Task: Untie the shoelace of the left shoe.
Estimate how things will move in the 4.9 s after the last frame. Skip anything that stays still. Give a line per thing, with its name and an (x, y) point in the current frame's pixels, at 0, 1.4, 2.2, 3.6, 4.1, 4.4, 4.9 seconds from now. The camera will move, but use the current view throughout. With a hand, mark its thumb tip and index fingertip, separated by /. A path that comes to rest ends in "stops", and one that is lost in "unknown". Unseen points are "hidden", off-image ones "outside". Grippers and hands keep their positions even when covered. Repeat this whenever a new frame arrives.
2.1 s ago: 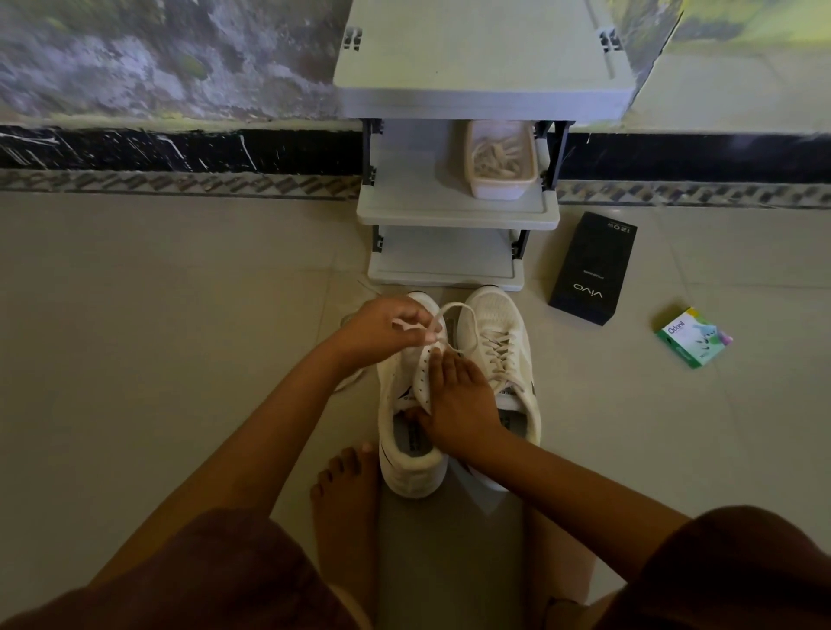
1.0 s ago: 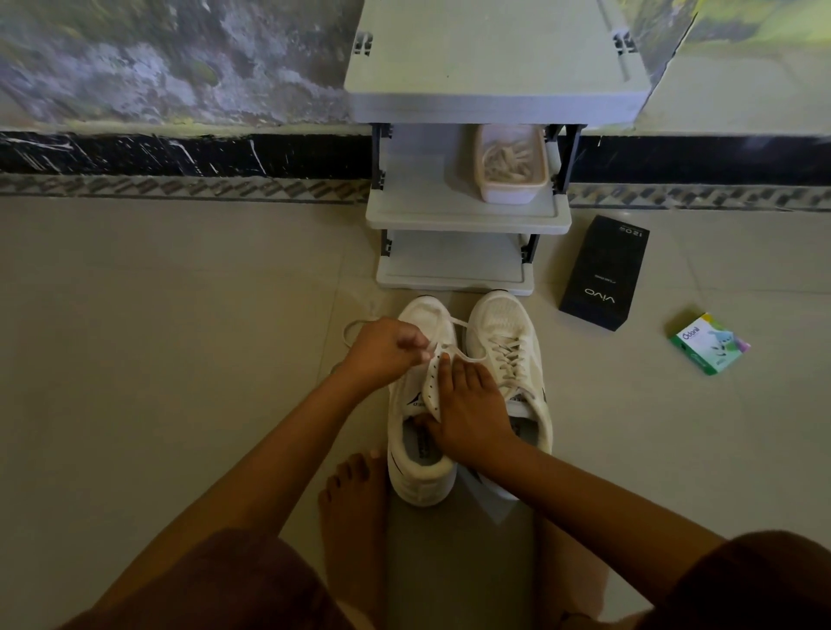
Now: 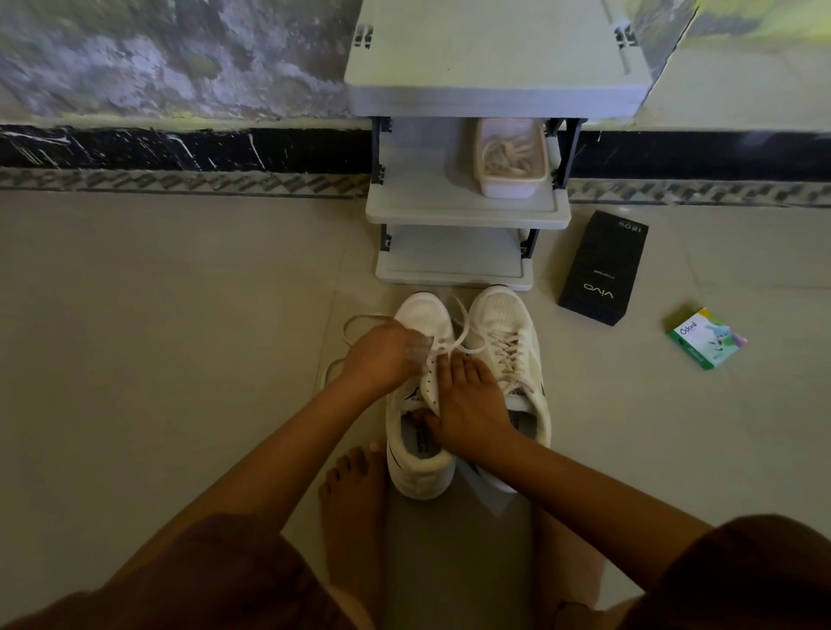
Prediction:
white shoelace: (435, 340) (454, 337) (428, 338) stops
left hand: (427, 355)/(425, 342) (468, 329)/(470, 331) (419, 351)/(413, 346) (419, 335)/(416, 337) (419, 343)/(414, 334) (424, 330)/(420, 337) (414, 347)/(417, 336)

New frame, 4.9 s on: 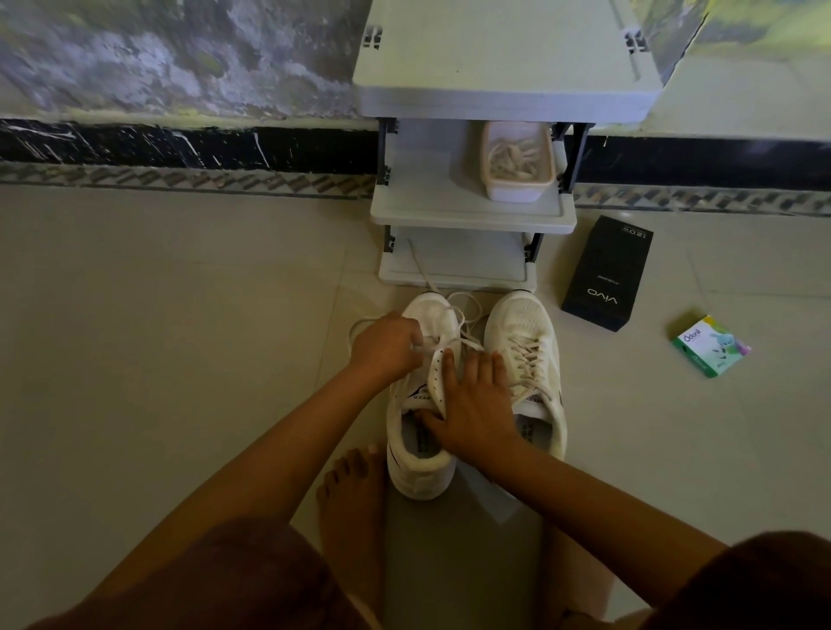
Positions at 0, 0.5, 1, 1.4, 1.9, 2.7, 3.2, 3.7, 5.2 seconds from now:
white shoelace: (435, 338) (435, 337) (438, 337) (441, 333) (446, 334) (451, 328) (448, 328) (441, 333) (443, 322)
left hand: (416, 349)/(420, 338) (416, 333)/(417, 336) (430, 335)/(412, 333) (422, 361)/(425, 334) (441, 342)/(442, 343) (449, 336)/(450, 332) (428, 339)/(413, 336) (427, 360)/(427, 339) (421, 341)/(415, 332)

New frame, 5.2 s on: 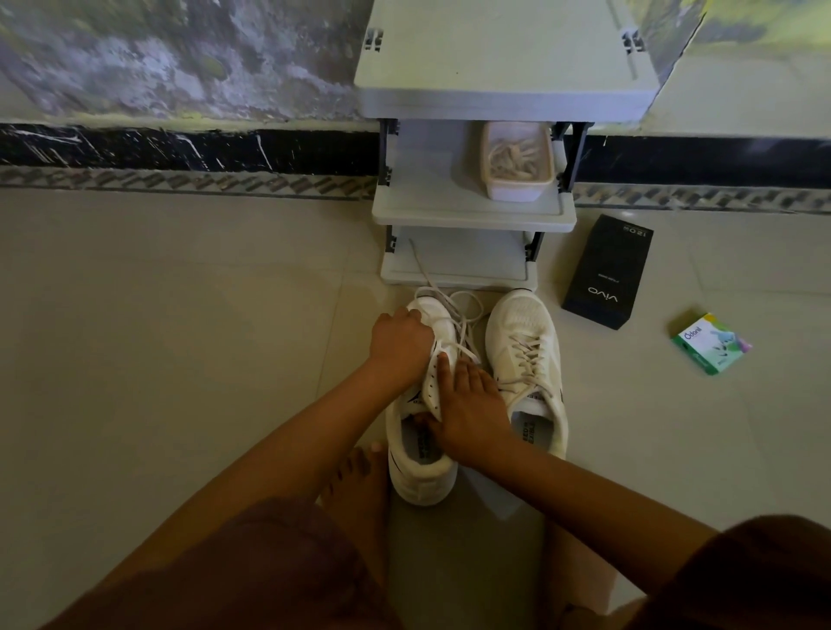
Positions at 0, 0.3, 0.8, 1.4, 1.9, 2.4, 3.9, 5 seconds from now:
white shoelace: (444, 321) (441, 325) (438, 294) (453, 316) (452, 313) (454, 327) (469, 276) (443, 342)
left hand: (422, 340)/(416, 331) (423, 349)/(420, 348) (415, 316)/(405, 269) (430, 400)/(416, 339) stops
right hand: (413, 409)/(442, 345) (415, 410)/(444, 348) (409, 410)/(443, 346) (470, 306)/(466, 312) (469, 289)/(461, 293) (452, 349)/(459, 355) (477, 246)/(455, 254) (445, 346)/(455, 346)

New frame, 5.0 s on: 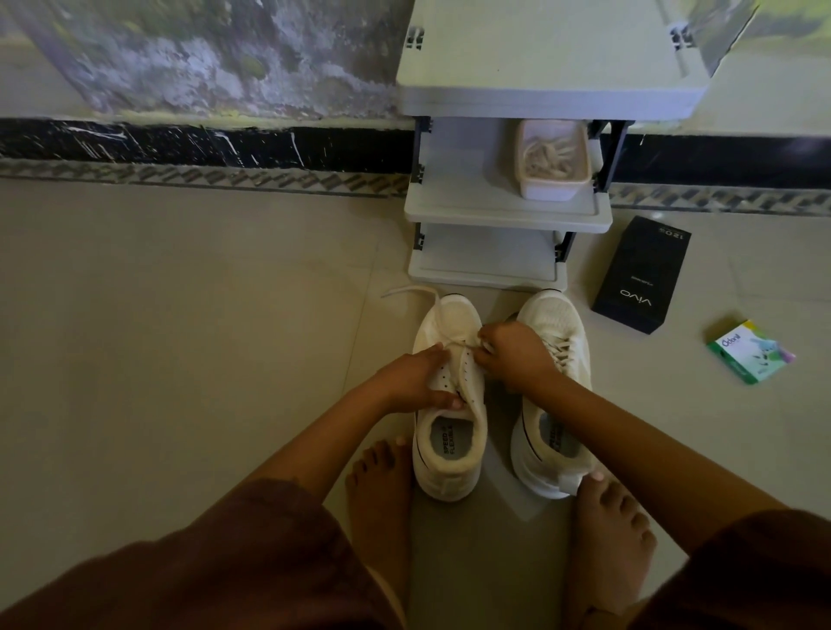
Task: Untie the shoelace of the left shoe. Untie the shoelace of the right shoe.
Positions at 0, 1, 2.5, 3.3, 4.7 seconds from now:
white sneaker: (449, 397) (448, 396) (448, 393) (452, 367) (452, 367)
white shoelace: (471, 340) (479, 323) (483, 334) (683, 359) (753, 425)
left hand: (462, 400)/(446, 341) (464, 401)/(448, 341) (460, 397)/(445, 341) (445, 351)/(432, 335) (556, 417)/(542, 375)
right hand: (473, 344)/(482, 345) (470, 326)/(476, 320) (477, 337)/(480, 340) (636, 344)/(636, 349) (556, 393)/(577, 373)

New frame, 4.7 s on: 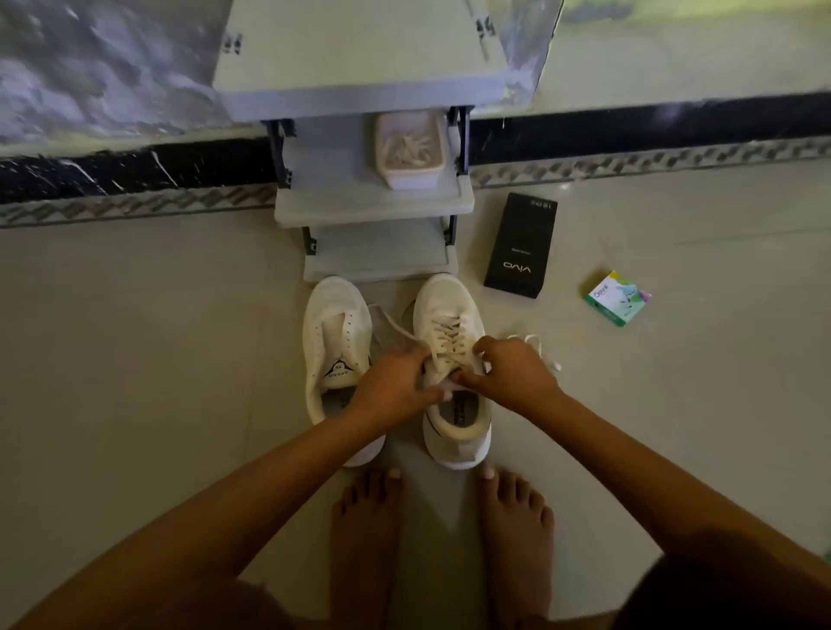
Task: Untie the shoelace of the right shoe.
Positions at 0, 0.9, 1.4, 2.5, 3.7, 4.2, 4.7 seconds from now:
white shoelace: (448, 347) (435, 343) (442, 333) (438, 338) (448, 343) (454, 358) (452, 364)
left hand: (451, 392)/(437, 355) (431, 374)/(426, 350) (430, 367)/(432, 344) (456, 362)/(460, 362) (460, 360)/(466, 352) (444, 375)/(446, 374) (439, 373)/(442, 358)
right hand: (450, 369)/(471, 347) (441, 346)/(442, 342) (488, 337)/(505, 305) (446, 380)/(447, 334) (440, 378)/(454, 334) (440, 380)/(448, 339) (442, 382)/(447, 336)

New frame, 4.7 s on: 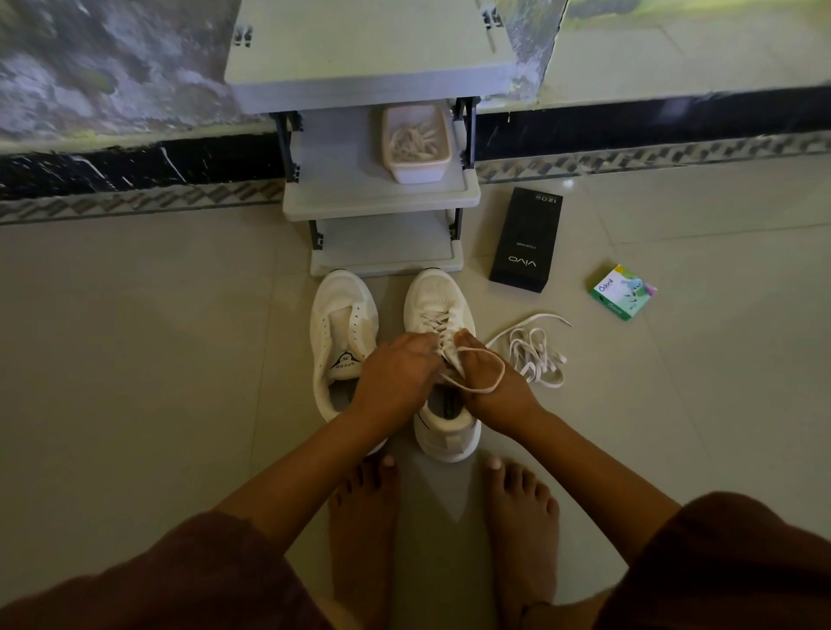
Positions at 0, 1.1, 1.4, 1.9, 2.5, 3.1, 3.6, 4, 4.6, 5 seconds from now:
white shoelace: (458, 355) (453, 357) (451, 357) (446, 358) (441, 361) (447, 357) (447, 325) (441, 335) (434, 328) (440, 340)
left hand: (445, 364)/(448, 350) (434, 380)/(444, 359) (432, 366)/(435, 359) (433, 378)/(446, 354) (423, 361)/(417, 337) (435, 367)/(438, 348) (427, 292)/(428, 278) (432, 382)/(435, 338) (442, 385)/(435, 353) (441, 392)/(435, 345)
right hand: (448, 374)/(452, 329) (442, 375)/(449, 330) (438, 376)/(450, 329) (438, 380)/(448, 329) (434, 375)/(453, 327) (434, 380)/(453, 329) (439, 371)/(452, 327) (451, 365)/(451, 339) (438, 365)/(446, 352) (436, 370)/(445, 362)

